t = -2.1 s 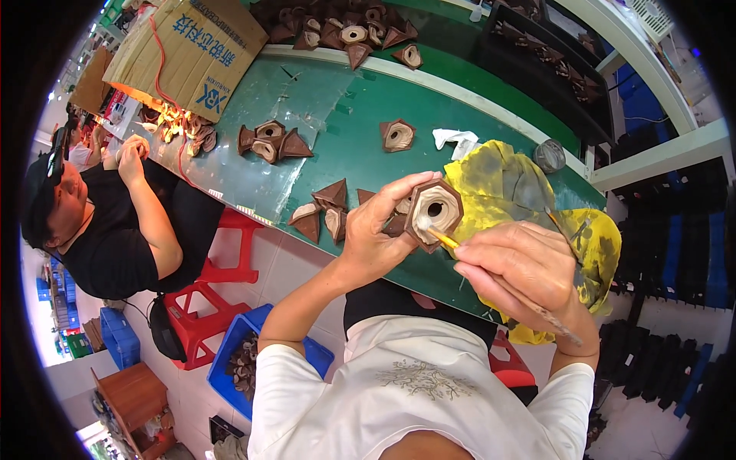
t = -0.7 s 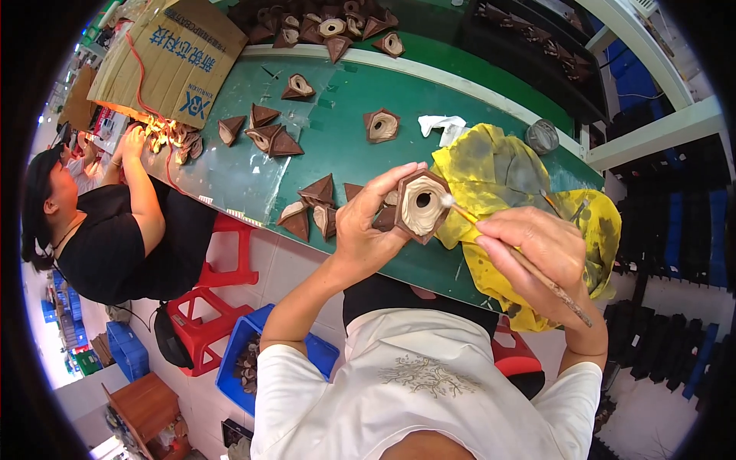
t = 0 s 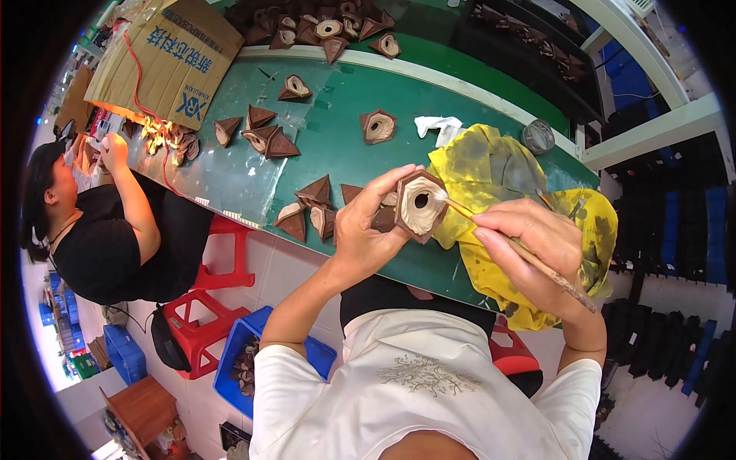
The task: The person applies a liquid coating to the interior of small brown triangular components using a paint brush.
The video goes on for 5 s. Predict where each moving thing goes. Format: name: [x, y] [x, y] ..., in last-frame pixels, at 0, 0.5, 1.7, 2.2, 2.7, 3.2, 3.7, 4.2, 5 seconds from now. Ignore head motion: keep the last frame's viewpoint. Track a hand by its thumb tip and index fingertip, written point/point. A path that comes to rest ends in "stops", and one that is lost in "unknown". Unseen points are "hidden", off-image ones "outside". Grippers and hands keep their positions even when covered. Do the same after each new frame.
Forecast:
paint brush with yellow neck: [517, 250] [503, 248] [499, 257] [499, 269] [557, 264] [546, 252] [544, 236] [522, 217] [484, 239]
brown triangular component: [421, 204] [420, 203] [422, 207] [416, 203] [401, 55] [367, 33] stops
brown triangular component: [294, 89] [294, 89] [294, 89] [294, 89] [294, 89] [294, 89] [311, 78] [389, 155] [408, 189]
left hand: [423, 221]/[409, 167] [424, 220]/[409, 166] [427, 224]/[412, 168] [424, 225]/[405, 166] [423, 68]/[407, 55] [334, 127]/[332, 104] [329, 91]/[309, 73] [352, 154]/[399, 138] [378, 172]/[416, 162]
right hand: [482, 234]/[485, 221] [467, 233]/[472, 217] [465, 246]/[470, 226] [464, 260]/[470, 246] [535, 253]/[540, 244] [526, 245]/[529, 235] [518, 229]/[520, 221] [484, 205]/[491, 186] [443, 219]/[447, 207]

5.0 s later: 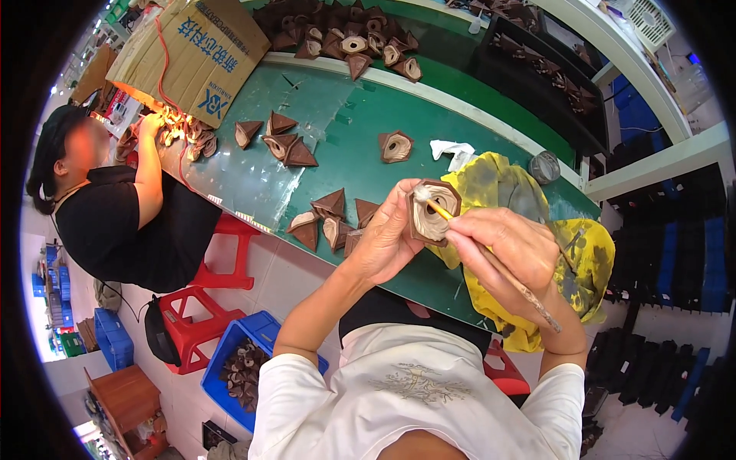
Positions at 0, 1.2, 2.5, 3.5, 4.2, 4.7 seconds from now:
paint brush with yellow neck: [492, 260] [511, 263] [508, 275] [509, 285] [516, 281] [522, 265]
left hand: [397, 191]/[432, 185] [395, 186]/[428, 183] [404, 191]/[438, 197] [412, 188]/[443, 192] stops
right hand: [456, 240]/[462, 228] [474, 256]/[478, 241] [468, 267]/[471, 256] [470, 276]/[476, 261] [480, 272]/[482, 258] [488, 249]/[493, 236]

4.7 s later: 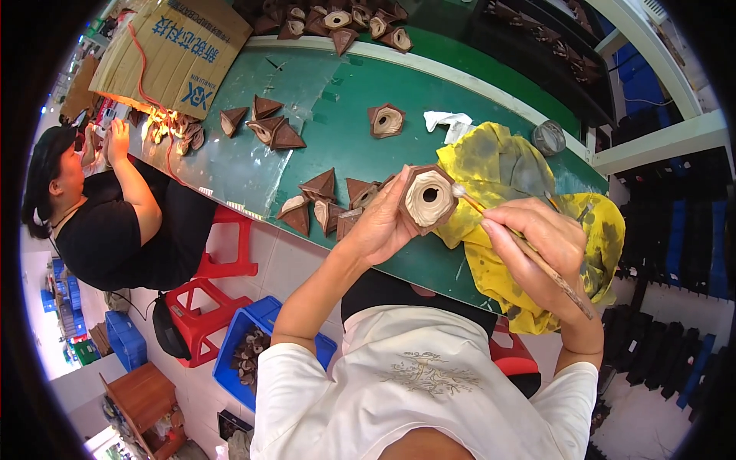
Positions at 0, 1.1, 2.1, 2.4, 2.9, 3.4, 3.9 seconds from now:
paint brush with yellow neck: [524, 247] [502, 253] [491, 273] [506, 246] [527, 256] [557, 237] [520, 227]
brown triangular component: [429, 197] [418, 201] [433, 212] [432, 215] [426, 174] [351, 11] hidden
brown triangular component: [266, 106] [266, 106] [266, 106] [266, 106] [266, 106] [266, 106] [270, 86]
left hand: [400, 165]/[438, 167] [400, 171]/[434, 178] [417, 190]/[447, 203] [418, 184]/[445, 202] [408, 146]/[435, 157] [336, 14]/[339, 20] [281, 94]/[280, 88]
right hand: [487, 229]/[491, 215] [458, 243]/[462, 229] [448, 253]/[452, 244] [460, 231]/[463, 220] [486, 251]/[489, 239] [525, 226]/[528, 218] [487, 219]/[486, 210]

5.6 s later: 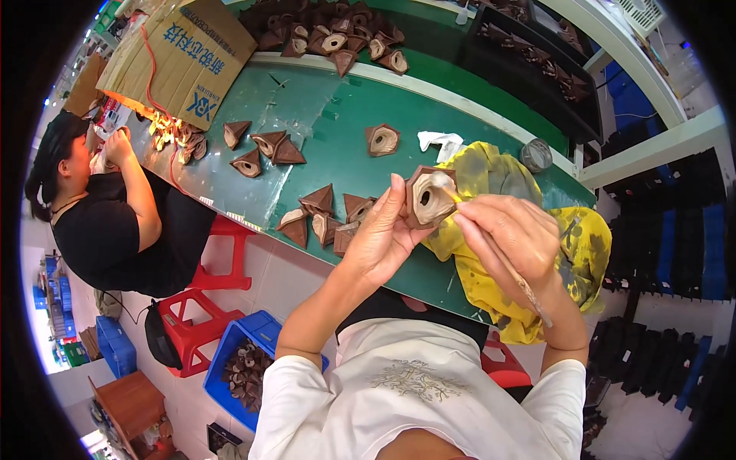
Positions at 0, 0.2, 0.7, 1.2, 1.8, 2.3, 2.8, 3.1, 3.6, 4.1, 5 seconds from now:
paint brush with yellow neck: [497, 251] [497, 261] [508, 251] [507, 261] [499, 253] [494, 271] [490, 259] [506, 269] [511, 249] [510, 248] [496, 258]
left hand: [390, 174]/[427, 174] [390, 171]/[425, 173] [391, 172]/[428, 175] [393, 175]/[424, 178] [392, 177]/[431, 181] [397, 176]/[434, 183] [401, 180]/[435, 188] [396, 179]/[430, 186] [399, 180]/[430, 188] [397, 179]/[428, 187] [398, 171]/[427, 179]
right hand: [462, 223]/[469, 212] [466, 232]/[475, 222] [473, 226]/[481, 215] [469, 242]/[473, 232] [464, 233]/[464, 219] [453, 259]/[452, 246] [451, 242]/[453, 229] [465, 256]/[468, 243] [478, 229]/[480, 220] [475, 228]/[479, 220] [460, 243]/[464, 233]

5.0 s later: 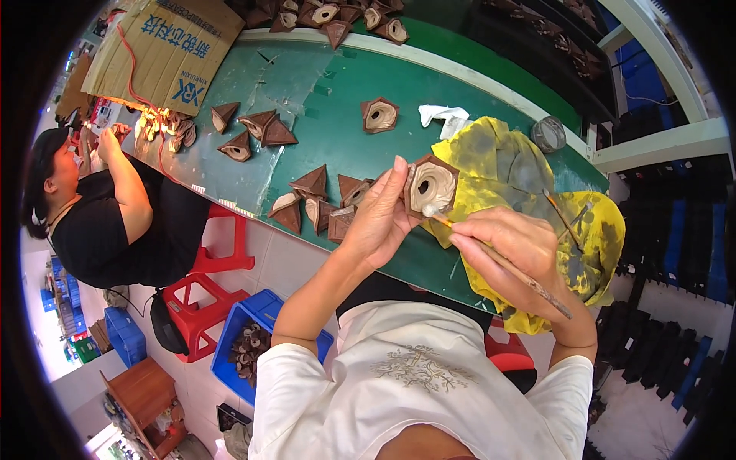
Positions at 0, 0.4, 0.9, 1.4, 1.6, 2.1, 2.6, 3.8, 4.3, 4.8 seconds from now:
paint brush with yellow neck: [500, 260] [546, 234] [518, 212] [502, 216] [495, 220] [482, 246] [480, 248] [509, 243] [502, 238] [500, 259]
brown triangular component: [429, 187] [402, 46] hidden hidden hidden hidden hidden hidden hidden hidden
brown triangular component: [224, 115] [224, 115] [229, 115] [293, 109] [358, 144] [402, 171] [405, 176] [417, 193] [420, 198] [425, 198]
left hand: [394, 156]/[427, 163] [373, 31]/[397, 36] [247, 110]/[239, 97] [276, 93]/[313, 88] [328, 135]/[370, 120] [357, 147]/[410, 140] [363, 154]/[409, 150] [375, 161]/[425, 165] [379, 160]/[432, 170] [384, 159]/[436, 171]
right hand: [461, 240]/[465, 231] [514, 212]/[517, 206] [490, 201]/[490, 192] [462, 195]/[464, 186] [448, 197]/[451, 178] [429, 223]/[434, 208] [440, 212]/[449, 202] [462, 215]/[468, 200] [452, 220]/[456, 206] [448, 244]/[451, 235]

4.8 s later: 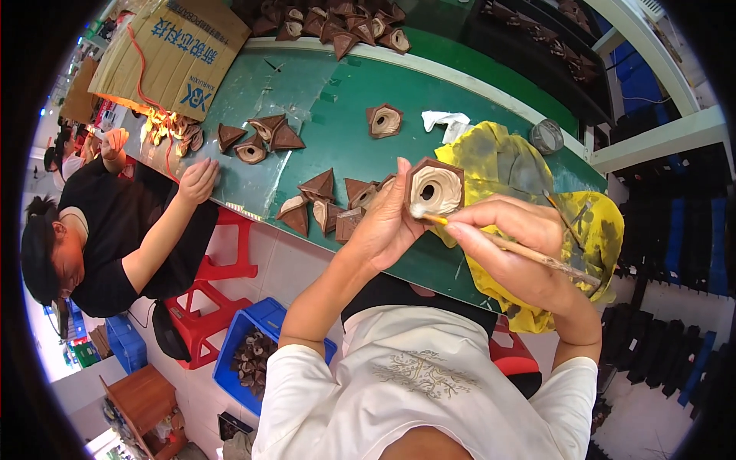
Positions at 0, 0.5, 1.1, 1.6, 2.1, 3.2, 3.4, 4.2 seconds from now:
paint brush with yellow neck: [508, 246] [509, 253] [511, 254] [503, 222] [515, 217] [521, 209] [520, 211] [475, 221]
brown triangular component: [267, 127] [267, 127] [267, 127] [267, 127] [267, 127] [273, 123] [258, 92] [401, 157]
left hand: [392, 156]/[442, 169] [383, 160]/[430, 163] [382, 162]/[428, 161] [386, 164]/[433, 167] [385, 160]/[432, 163] [282, 127]/[275, 110] [275, 91]/[274, 83] [369, 140]/[413, 135]
right hand: [457, 233]/[461, 224] [467, 231]/[470, 224] [469, 235]/[472, 225] [462, 200]/[465, 186] [473, 200]/[476, 187] [489, 198]/[490, 190] [483, 199]/[485, 190] [428, 200]/[427, 185]

